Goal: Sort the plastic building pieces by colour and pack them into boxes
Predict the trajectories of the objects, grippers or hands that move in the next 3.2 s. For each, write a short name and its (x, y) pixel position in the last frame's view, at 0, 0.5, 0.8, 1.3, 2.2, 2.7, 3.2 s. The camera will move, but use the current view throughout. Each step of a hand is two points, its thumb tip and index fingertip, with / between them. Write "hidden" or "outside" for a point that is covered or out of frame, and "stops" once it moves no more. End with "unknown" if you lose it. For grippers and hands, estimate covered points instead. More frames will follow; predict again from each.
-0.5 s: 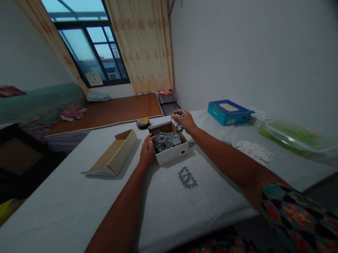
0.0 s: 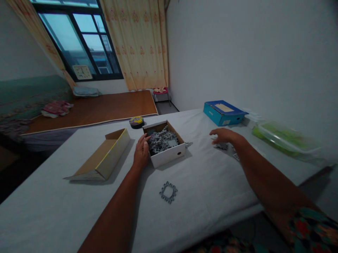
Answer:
yellow patterned box lid: (103, 156) (103, 156) (103, 156) (103, 156) (97, 162) (103, 121) (162, 128)
grey flat toothed piece: (222, 146) (187, 143) (193, 139) (169, 138) hidden hidden hidden
left hand: (146, 142)/(151, 137) (146, 142)/(151, 138) (146, 142)/(152, 138) (146, 142)/(152, 138) (126, 143)/(129, 136) (90, 123)/(90, 114) (144, 133)/(146, 133)
right hand: (213, 142)/(209, 136) (186, 147)/(184, 143) (189, 141)/(192, 138) (166, 178)/(159, 174) (167, 151)/(163, 146) (180, 136)/(175, 133) (181, 129)/(177, 126)

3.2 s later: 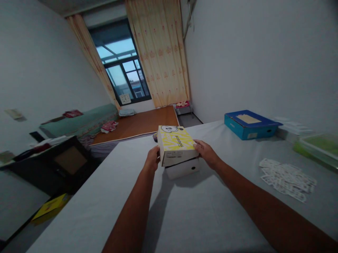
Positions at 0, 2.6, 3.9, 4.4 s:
yellow patterned box lid: (177, 143) (216, 126) stops
round black tin base: (156, 138) (161, 138) (208, 172) (209, 168)
round yellow tin lid: (156, 135) (160, 134) (210, 166) (223, 159)
left hand: (162, 147)/(164, 146) (164, 139)/(157, 134) (212, 183)/(200, 152) (211, 183)/(200, 154)
right hand: (193, 143)/(190, 140) (217, 160)/(209, 154) (210, 177)/(203, 159) (220, 166)/(220, 152)

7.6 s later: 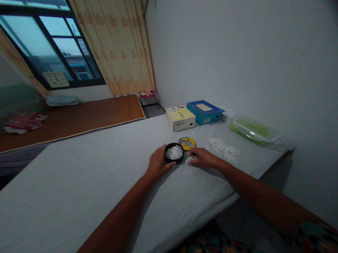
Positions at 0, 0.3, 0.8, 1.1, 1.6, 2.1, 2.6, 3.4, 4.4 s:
second handful of white pieces: (221, 147) (218, 143) (214, 144) (214, 144) (199, 130) (173, 148) (174, 151) (174, 151) hidden
third handful of white pieces: hidden hidden hidden hidden hidden (220, 148) (220, 148) (219, 149) (175, 149)
right hand: (191, 162)/(190, 158) (213, 146)/(212, 140) (209, 145)/(210, 141) (211, 144)/(212, 143) (192, 132)/(194, 133) (167, 143)/(166, 142) (221, 158)/(218, 140) (214, 149)/(217, 148) (171, 143)/(169, 142)

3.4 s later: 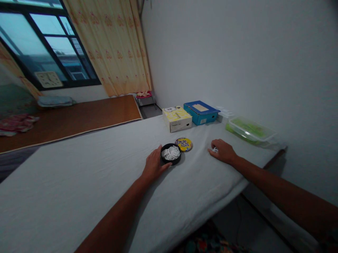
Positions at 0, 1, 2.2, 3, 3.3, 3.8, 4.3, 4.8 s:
round yellow tin lid: (184, 144) (184, 144) (184, 144) (184, 144) (184, 144) (183, 143) (182, 143) (170, 153)
third handful of white pieces: (215, 150) (172, 150) (170, 152) hidden hidden hidden hidden hidden
last few white pieces: hidden (221, 154) (220, 153) (211, 144) (228, 160) (176, 148) (172, 152) hidden
left hand: (170, 164)/(162, 146) (171, 166)/(164, 147) (169, 163)/(162, 146) (173, 164)/(174, 152) (173, 159)/(172, 146) (169, 160)/(162, 146) stops
right hand: (210, 150)/(213, 149) (167, 144)/(165, 143) (216, 152)/(217, 152) (204, 144)/(205, 145) (225, 158)/(229, 159) (175, 147)/(173, 146) (183, 150)/(180, 138) (172, 164)/(166, 148)

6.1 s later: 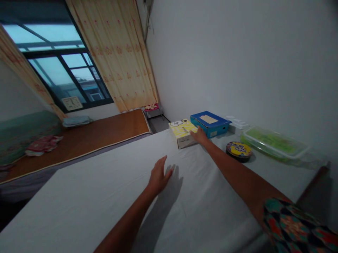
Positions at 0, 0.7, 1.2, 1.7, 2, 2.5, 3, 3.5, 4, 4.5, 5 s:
white cardboard box base: (185, 141) (203, 156) (209, 157) (210, 157) (211, 157) (212, 157) (213, 161) stops
yellow patterned box lid: (183, 130) (200, 141) (206, 143) (206, 143) (206, 143) (206, 143) (208, 145) stops
round black tin base: (238, 156) (238, 156) (238, 156) (238, 156) (236, 154) (233, 146) stops
round yellow tin lid: (239, 149) (239, 149) (239, 149) (239, 149) (236, 147) (230, 140) stops
clear container of green pieces: (274, 144) (274, 144) (274, 144) (257, 141) stops
left hand: (171, 169)/(167, 157) (198, 165)/(190, 150) (195, 171)/(189, 157) (204, 166)/(192, 149) (201, 166)/(196, 150) (205, 170)/(201, 151) (179, 179)/(183, 173) (178, 194)/(184, 186) (180, 195)/(184, 189) stops
right hand: (190, 130)/(196, 126) (213, 150)/(213, 141) unknown

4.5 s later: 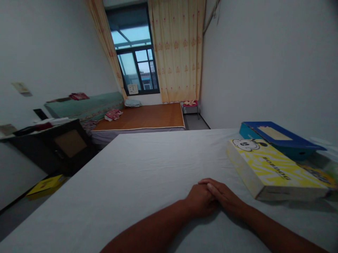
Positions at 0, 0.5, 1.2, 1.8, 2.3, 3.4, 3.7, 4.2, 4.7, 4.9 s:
white cardboard box base: (280, 193) (280, 193) (280, 193) (280, 193) (280, 193) (270, 185) (233, 181) (142, 187) (108, 171) (107, 166)
yellow patterned box lid: (271, 167) (271, 167) (271, 167) (271, 167) (271, 167) (266, 162) (233, 158) (145, 164) (109, 155) (109, 151)
round black tin base: (326, 186) (326, 186) (326, 186) (326, 186) (326, 186) (312, 181) (261, 178) (173, 179) (137, 210) (138, 208)
round yellow tin lid: (318, 176) (318, 176) (318, 176) (318, 176) (318, 176) (300, 169) (260, 170) (174, 171) (138, 199) (139, 198)
left hand: (215, 204)/(220, 200) (216, 205)/(220, 201) (216, 204)/(220, 200) (215, 201)/(221, 197) (212, 197)/(221, 197) (246, 163)/(241, 163) (224, 161)/(215, 152) (129, 169)/(134, 160) (91, 157)/(95, 155) (92, 154)/(95, 153)
right hand: (208, 185)/(198, 182) (208, 185)/(198, 182) (208, 185)/(198, 183) (209, 185)/(199, 184) (208, 185)/(200, 183) (303, 188)/(279, 157) (270, 188)/(249, 157) (178, 186)/(170, 161) (145, 221)/(135, 185) (144, 222)/(136, 184)

